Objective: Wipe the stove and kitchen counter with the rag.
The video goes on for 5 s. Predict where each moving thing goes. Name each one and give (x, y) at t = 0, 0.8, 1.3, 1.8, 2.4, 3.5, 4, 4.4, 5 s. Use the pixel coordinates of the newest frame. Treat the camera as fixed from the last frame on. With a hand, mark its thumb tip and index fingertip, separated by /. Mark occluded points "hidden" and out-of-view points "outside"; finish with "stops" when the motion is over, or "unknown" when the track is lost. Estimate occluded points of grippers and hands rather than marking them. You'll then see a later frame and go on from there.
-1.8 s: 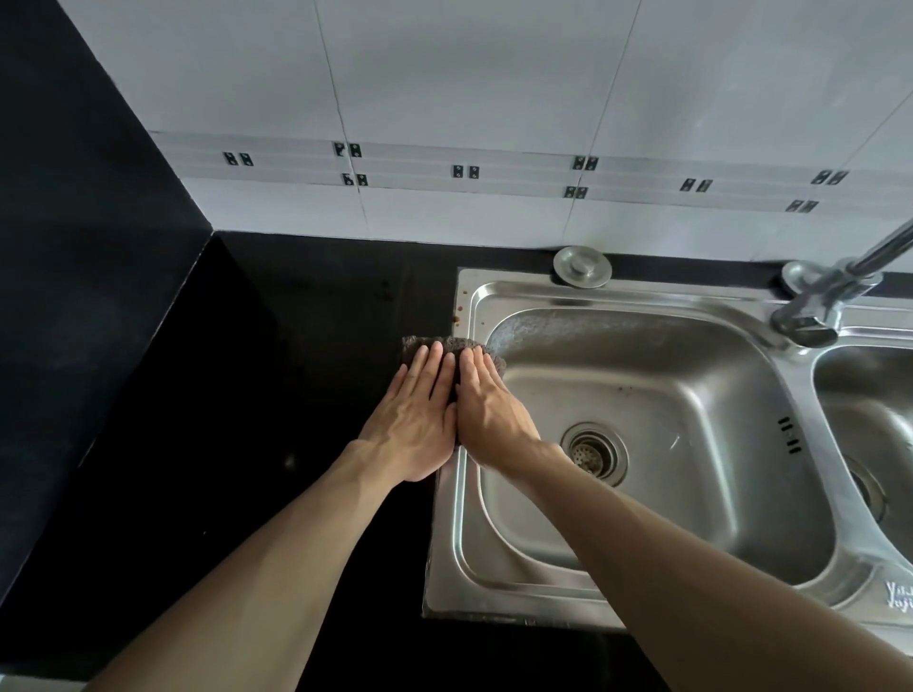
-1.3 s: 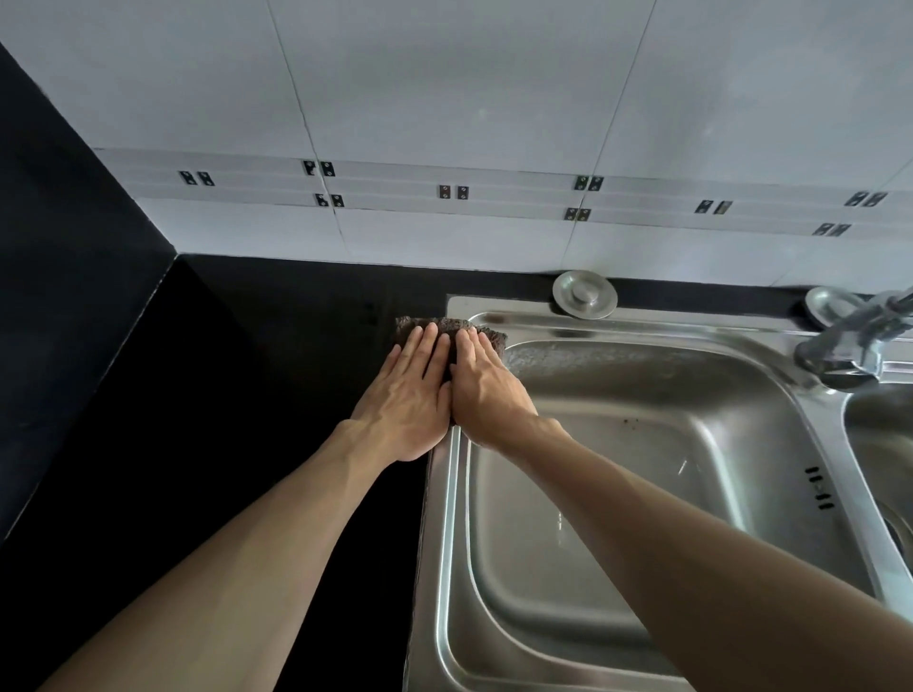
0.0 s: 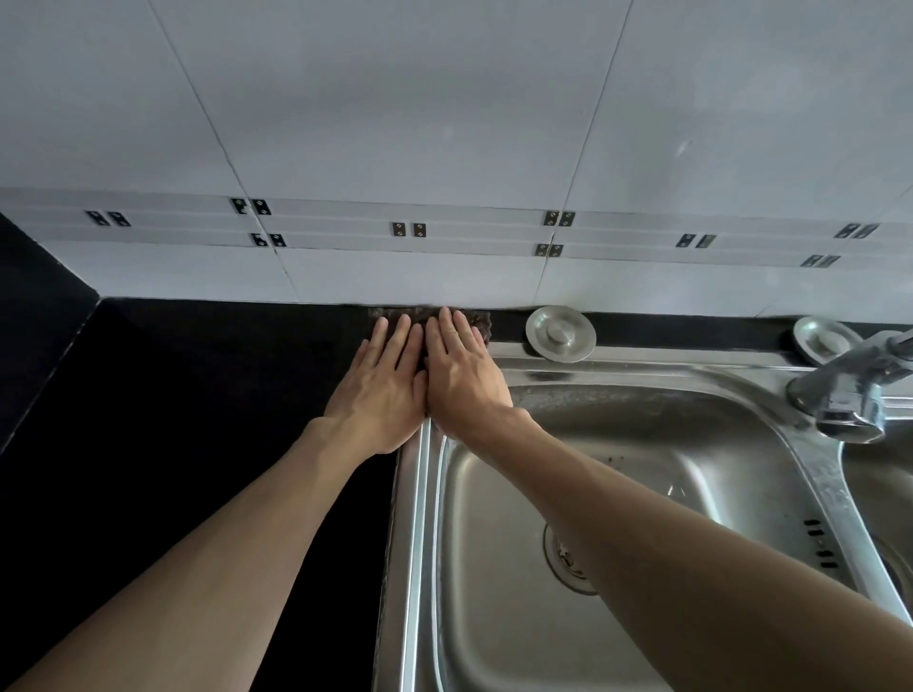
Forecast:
dark brown rag: (429, 332) (494, 353) (575, 349) (654, 347) (480, 355) (356, 324) (348, 356) (332, 449) outside
round metal sink drain cover: (559, 334) (570, 331) (662, 316) (723, 320) (612, 327) (596, 333) stops
left hand: (422, 367)/(414, 321) (497, 365)/(479, 313) (595, 366)/(569, 313) (694, 384)/(670, 323) (484, 368)/(451, 320) (351, 356)/(357, 315) (345, 397)/(350, 344) (327, 506)/(332, 436) outside
right hand: (429, 362)/(437, 312) (545, 343)/(588, 316) (636, 326)/(689, 301) (693, 331)/(747, 309) (584, 334)/(633, 315) (361, 357)/(359, 305) (353, 400)/(363, 347) (337, 509)/(351, 441) outside

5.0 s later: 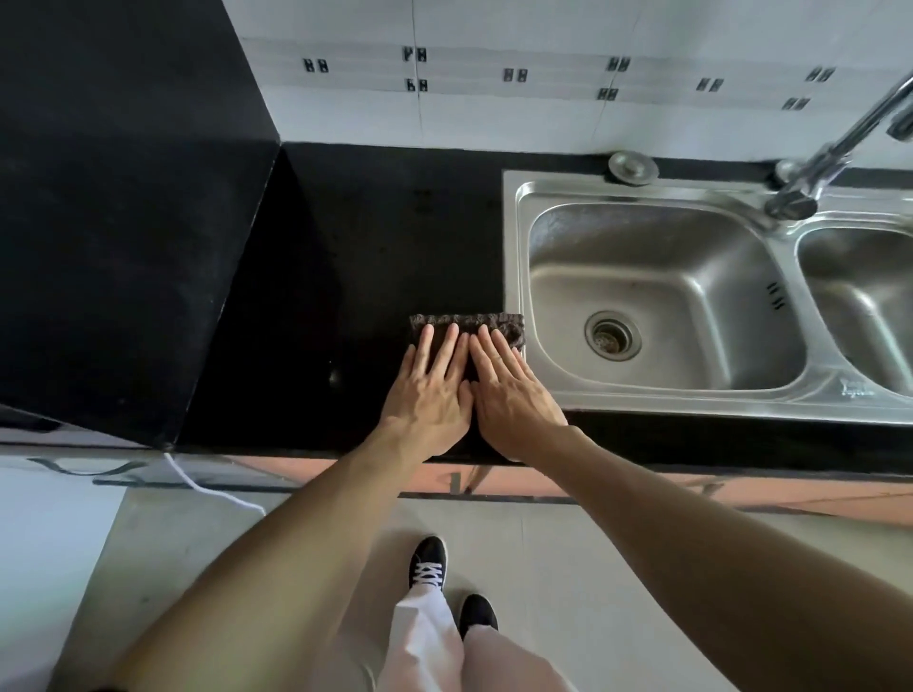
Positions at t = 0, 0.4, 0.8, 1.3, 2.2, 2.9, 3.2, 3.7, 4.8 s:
dark brown rag: (466, 338) (466, 378) (427, 389) (336, 376) (371, 250) (382, 187) (385, 160) (371, 151) (301, 209)
left hand: (467, 380)/(462, 332) (467, 426)/(462, 375) (421, 445)/(423, 393) (322, 436)/(333, 383) (357, 283)/(372, 256) (372, 217)/(380, 186) (375, 197)/(382, 173) (360, 172)/(366, 146) (285, 244)/(287, 206)
right hand: (476, 384)/(477, 336) (475, 424)/(475, 375) (430, 441)/(434, 390) (321, 421)/(340, 393) (364, 278)/(379, 245) (376, 211)/(389, 181) (378, 179)/(390, 152) (364, 173)/(380, 147) (292, 238)/(306, 206)

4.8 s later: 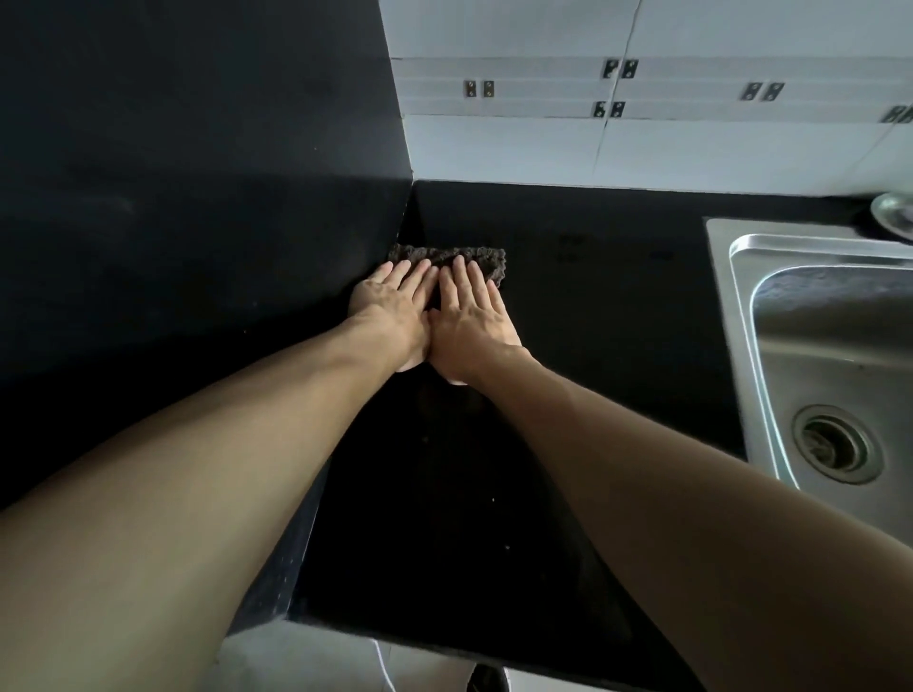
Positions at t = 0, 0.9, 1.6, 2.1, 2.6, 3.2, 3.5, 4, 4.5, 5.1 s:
dark brown rag: (447, 270) (408, 495) (579, 549) (778, 592) outside outside outside outside outside outside
left hand: (424, 313)/(427, 263) (390, 566)/(386, 483) (603, 662)/(567, 554) outside/(770, 582) outside outside outside outside outside outside
right hand: (435, 308)/(451, 264) (400, 566)/(411, 486) (585, 635)/(582, 546) outside/(790, 595) outside outside outside outside outside outside

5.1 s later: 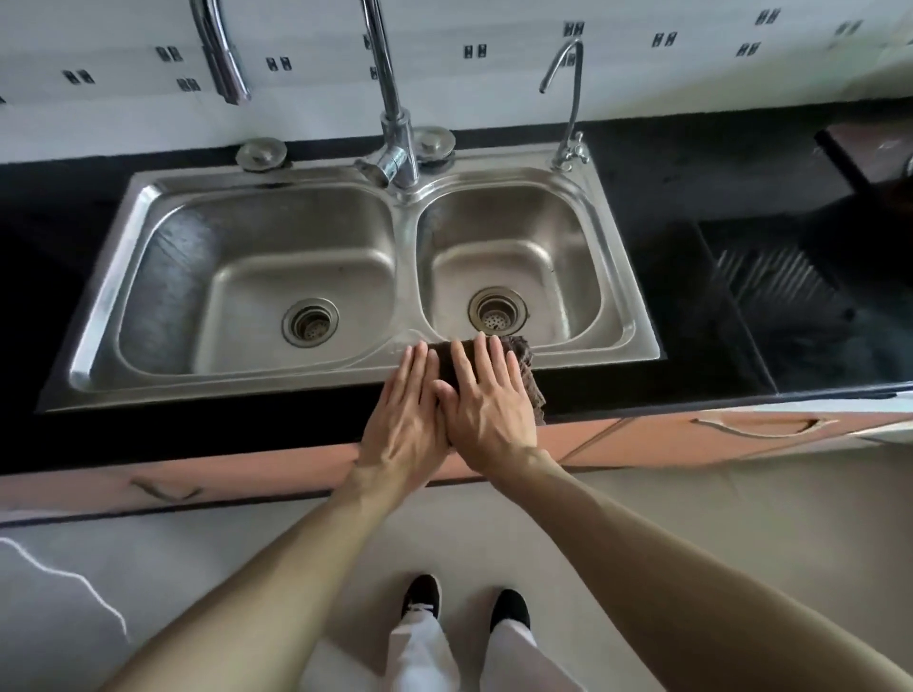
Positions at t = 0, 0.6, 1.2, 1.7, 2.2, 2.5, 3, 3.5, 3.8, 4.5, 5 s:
dark brown rag: (481, 377) (504, 384) (657, 359) (711, 329) (698, 277) (682, 234) (662, 168) (657, 163) (665, 198) (722, 306) (797, 340)
left hand: (437, 407)/(430, 360) (459, 385)/(449, 345) (625, 356)/(629, 309) (685, 320)/(685, 281) (668, 273)/(671, 235) (656, 225)/(654, 191) (638, 168)/(640, 132) (643, 171)/(633, 142) (654, 208)/(643, 174) (713, 331)/(688, 293) (788, 367)/(771, 314)
right hand: (444, 376)/(463, 340) (471, 381)/(485, 346) (650, 351)/(663, 316) (699, 319)/(715, 284) (688, 266)/(694, 240) (666, 221)/(679, 198) (650, 152)/(649, 142) (649, 153)/(650, 135) (657, 193)/(659, 168) (708, 307)/(710, 272) (793, 341)/(792, 307)

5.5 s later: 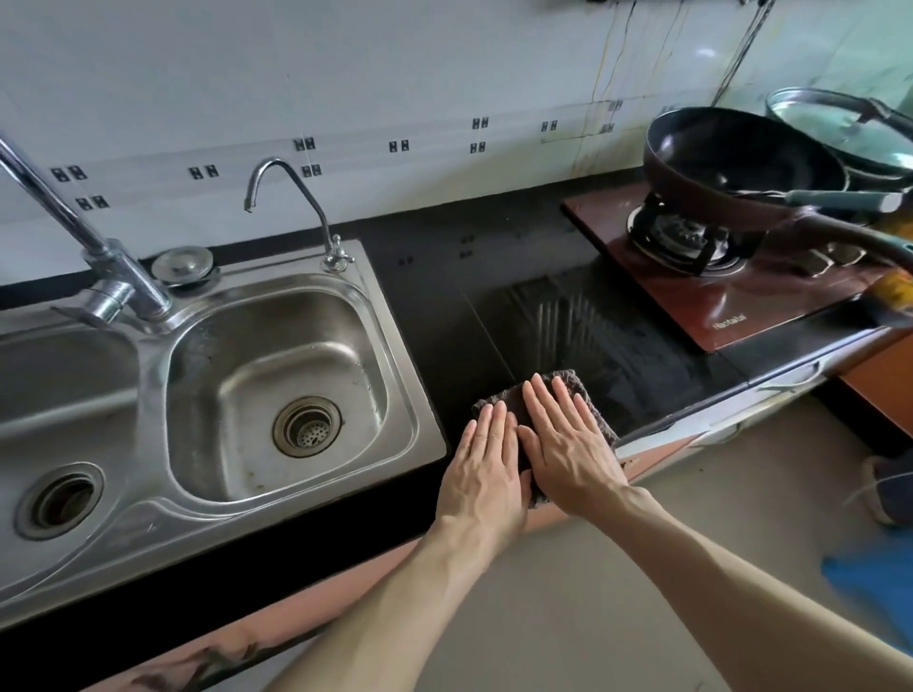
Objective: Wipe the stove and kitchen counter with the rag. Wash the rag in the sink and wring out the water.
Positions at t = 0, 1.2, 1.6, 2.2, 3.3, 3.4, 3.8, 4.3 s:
dark brown rag: (542, 425) (203, 562) (77, 597) (79, 608) outside outside outside outside
left hand: (525, 460)/(506, 404) (135, 643)/(145, 565) outside/(12, 597) (36, 576)/(16, 539) outside outside outside outside
right hand: (522, 429)/(523, 388) (160, 575)/(210, 512) (8, 611)/(80, 533) (89, 537)/(152, 479) outside outside (43, 305)/(65, 297) (54, 327)/(65, 311)

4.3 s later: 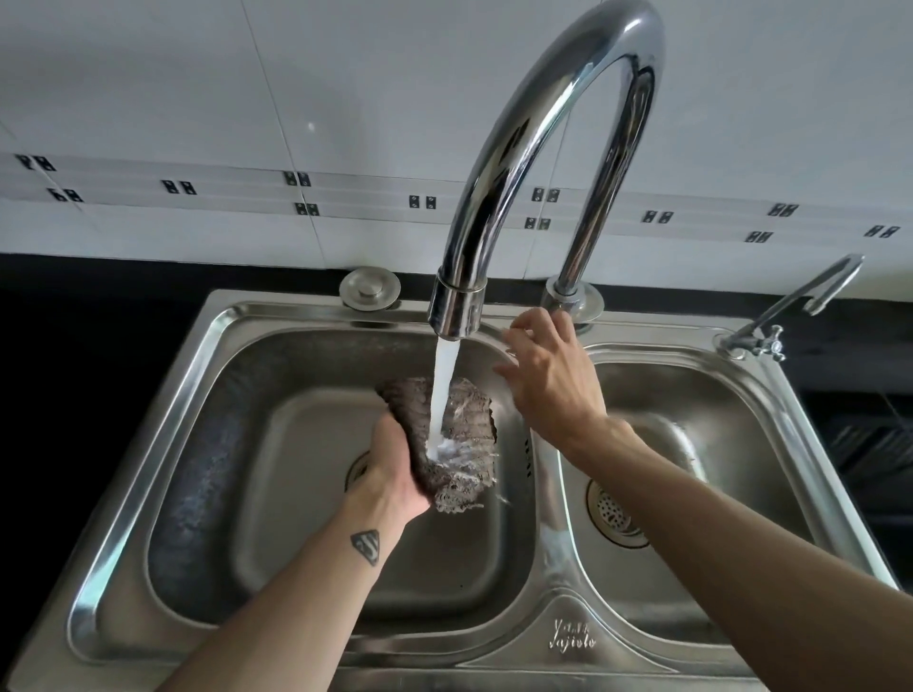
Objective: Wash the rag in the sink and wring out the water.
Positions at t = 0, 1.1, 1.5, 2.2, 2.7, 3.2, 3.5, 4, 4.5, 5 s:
dark brown rag: (445, 439) (443, 487) (435, 513) (433, 508) (424, 516) (432, 486) (419, 493) (417, 508) stops
left hand: (428, 388)/(465, 409) (445, 434)/(450, 465) (430, 442)/(438, 469) (425, 437)/(431, 464) (420, 430)/(433, 466) (417, 439)/(418, 469) (424, 456)/(444, 474) (414, 446)/(426, 467) (377, 455)/(389, 466) (427, 448)/(441, 471)
right hand: (503, 359)/(511, 342) (462, 450)/(462, 469) (436, 454)/(436, 475) (445, 447)/(434, 461) (444, 454)/(437, 468) (431, 439)/(438, 449) (431, 447)/(427, 468) (429, 452)/(422, 469) (455, 454)/(443, 467) (429, 457)/(430, 483)

